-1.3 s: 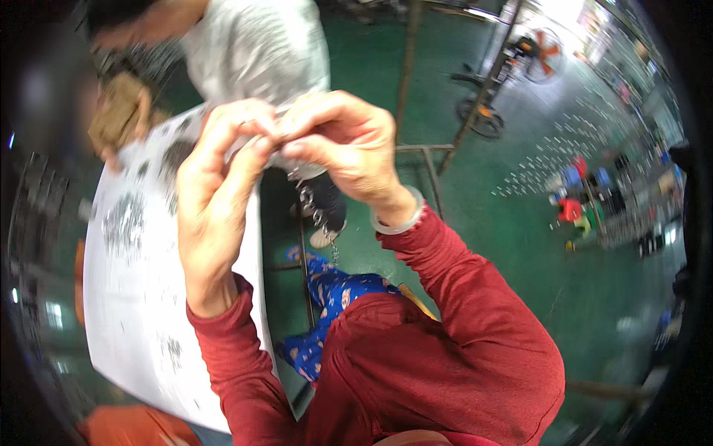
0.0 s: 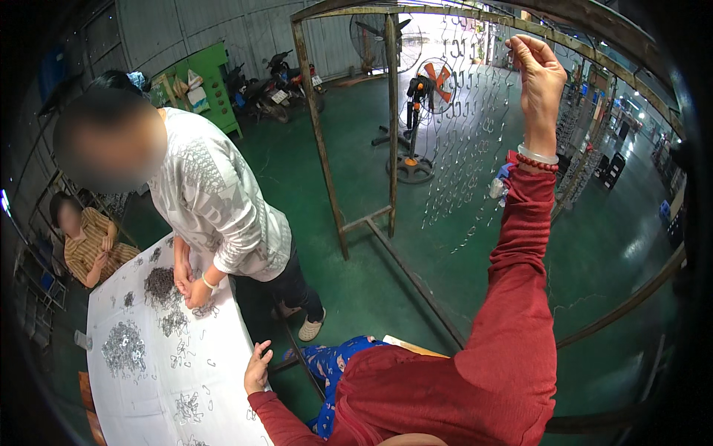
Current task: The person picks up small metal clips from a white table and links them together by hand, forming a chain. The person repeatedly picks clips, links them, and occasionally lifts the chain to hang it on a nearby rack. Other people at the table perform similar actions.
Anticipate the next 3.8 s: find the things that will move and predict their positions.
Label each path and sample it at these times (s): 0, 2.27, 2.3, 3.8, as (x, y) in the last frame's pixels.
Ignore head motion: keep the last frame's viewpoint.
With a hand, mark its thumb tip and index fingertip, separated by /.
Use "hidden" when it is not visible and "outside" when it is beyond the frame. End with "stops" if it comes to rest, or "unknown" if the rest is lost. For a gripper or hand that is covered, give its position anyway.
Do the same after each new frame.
left hand: (272, 352)/(269, 341) outside outside (217, 396)/(218, 394)
right hand: (514, 39)/(514, 34) (296, 171)/(294, 162) (289, 179)/(287, 170) (225, 388)/(213, 381)

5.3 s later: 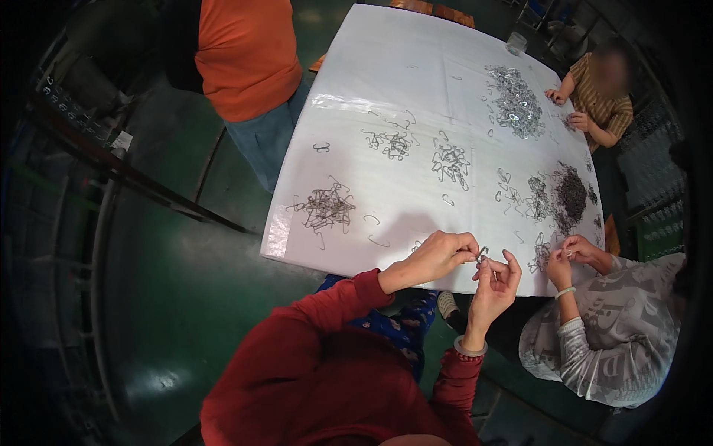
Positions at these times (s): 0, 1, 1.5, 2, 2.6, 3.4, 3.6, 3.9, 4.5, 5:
chain of metal clips and hooks: (482, 256) (493, 240) (474, 259) (455, 249) (433, 246) (503, 279) (505, 267) (502, 258) (537, 296) (500, 336)
silver metal clip: (448, 200) (448, 200) (448, 200) (448, 200) (467, 201) (514, 278) (514, 262) (519, 248) hidden hidden
left hand: (471, 257)/(471, 253) (384, 158)/(385, 157) (468, 253)/(468, 250) (449, 252)/(453, 245) (427, 245)/(431, 239) (493, 278)/(496, 272) (494, 274)/(496, 267) (483, 259)/(492, 230) (390, 158)/(382, 155) (418, 177)/(418, 176)
right hand: (483, 263)/(503, 252) (492, 244)/(507, 241) (477, 264)/(491, 260) (468, 257)/(474, 247) (462, 209)/(461, 204) (513, 280)/(516, 278) (516, 267)/(520, 265) (524, 261)/(529, 259) (544, 298)/(549, 292) (505, 339)/(513, 330)

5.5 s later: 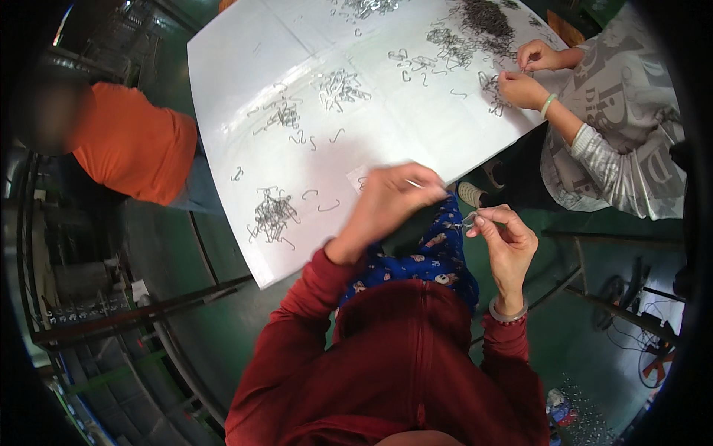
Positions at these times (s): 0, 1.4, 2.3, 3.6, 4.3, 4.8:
chain of metal clips and hooks: (468, 221) (450, 228) (459, 213) (470, 210) (458, 222) (449, 235)
silver metal clip: hidden (360, 89) (472, 199) (473, 201) hidden hidden
left hand: (428, 185)/(428, 181) (447, 232)/(446, 225) (461, 217)/(458, 208) (462, 211)/(463, 205) (454, 224)/(452, 220) (445, 235)/(445, 232)
right hand: (479, 220)/(479, 212) (373, 97)/(362, 82) (478, 207)/(490, 181) (472, 216)/(487, 199) (438, 145)/(434, 136) (376, 101)/(373, 98)

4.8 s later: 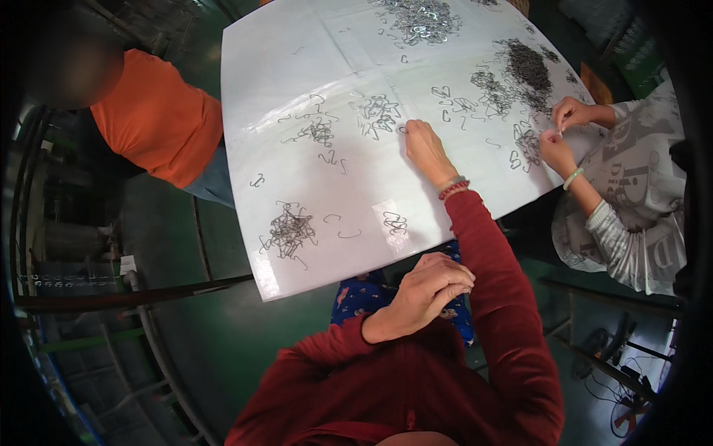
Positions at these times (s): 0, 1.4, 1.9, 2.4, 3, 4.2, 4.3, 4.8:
chain of metal clips and hooks: (469, 288) (479, 261) (479, 267) (489, 271) (480, 283) stops
silver metal clip: (402, 129) (493, 262) (489, 264) hidden hidden hidden hidden hidden
silver metal clip: hidden hidden hidden hidden (393, 118) (488, 282) stops
thin wire hook: hidden hidden hidden hidden hidden (316, 168) (316, 168) (367, 214)
left hand: (465, 287)/(466, 285) (353, 165)/(343, 174) (408, 195)/(410, 192) (486, 270)/(488, 263) (475, 283)/(476, 278) (477, 286)/(478, 275) (473, 283)/(475, 269) (333, 159)/(331, 157)
right hand: (412, 134)/(410, 130) (500, 262)/(503, 258) (498, 265)/(502, 260) (488, 274)/(492, 270) (398, 117)/(399, 116) (495, 281)/(496, 276) (494, 280)/(494, 276) (501, 280)/(494, 271)

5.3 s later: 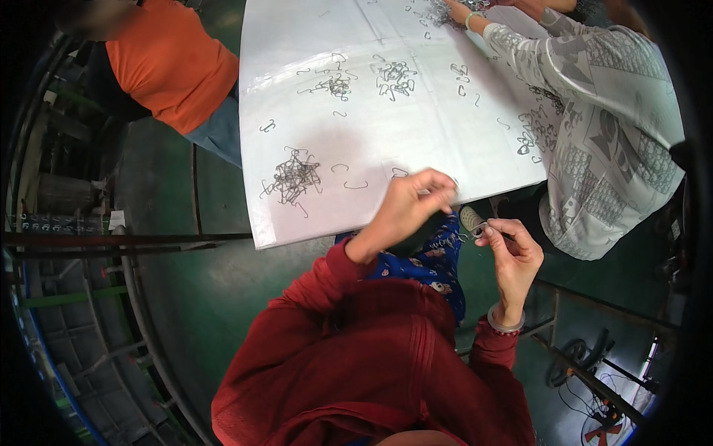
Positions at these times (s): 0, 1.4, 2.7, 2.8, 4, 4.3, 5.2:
chain of metal clips and hooks: (474, 233) (466, 248) (469, 240) (468, 239) (460, 243) (460, 226) (468, 211)
silver metal clip: hidden (405, 86) (475, 236) (473, 235) (482, 251) (477, 234) hidden
left hand: (446, 193)/(448, 188) (460, 249)/(463, 242) (461, 243)/(462, 238) (461, 244)/(461, 239) (312, 92)/(312, 89) (307, 98)/(307, 98) (464, 204)/(465, 198)
right hand: (489, 230)/(489, 223) (408, 88)/(404, 82) (473, 237)/(479, 238) (474, 236)/(480, 236) (478, 250)/(483, 250) (475, 233)/(480, 235) (465, 219)/(466, 216)

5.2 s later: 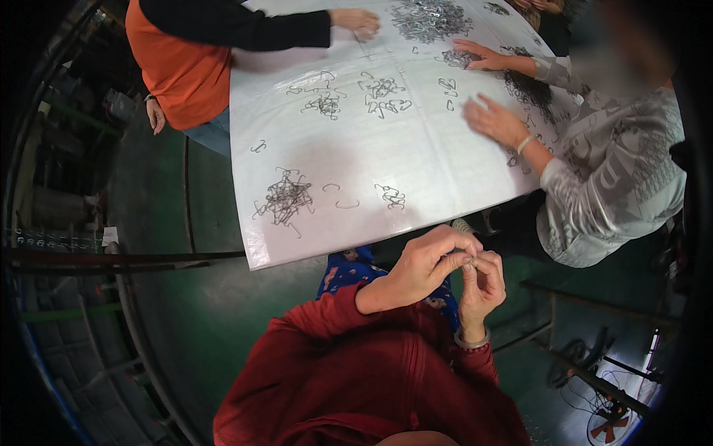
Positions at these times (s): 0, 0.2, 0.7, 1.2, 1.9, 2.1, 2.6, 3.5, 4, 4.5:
chain of metal clips and hooks: (470, 261) (474, 252) (454, 261) (450, 271) (466, 281) (470, 288) (480, 266) (448, 279) stops
silver metal clip: hidden hidden (402, 104) (410, 111) (415, 123) (418, 128) (486, 280) hidden hidden hidden
left hand: (467, 259)/(468, 253) (466, 265)/(465, 260) (449, 260)/(455, 253) (443, 272)/(450, 266) (459, 281)/(464, 274) (463, 285)/(468, 279) (469, 267)/(474, 260) (305, 104)/(299, 87) (346, 119)/(327, 100) (312, 84)/(314, 76)
right hand: (466, 263)/(468, 260) (487, 254)/(485, 242) (406, 105)/(402, 102) (421, 118)/(416, 118) (423, 122)/(424, 119) (425, 129)/(427, 126) (487, 284)/(492, 283) (463, 287)/(480, 296) (458, 286)/(474, 292) (460, 281)/(474, 288)

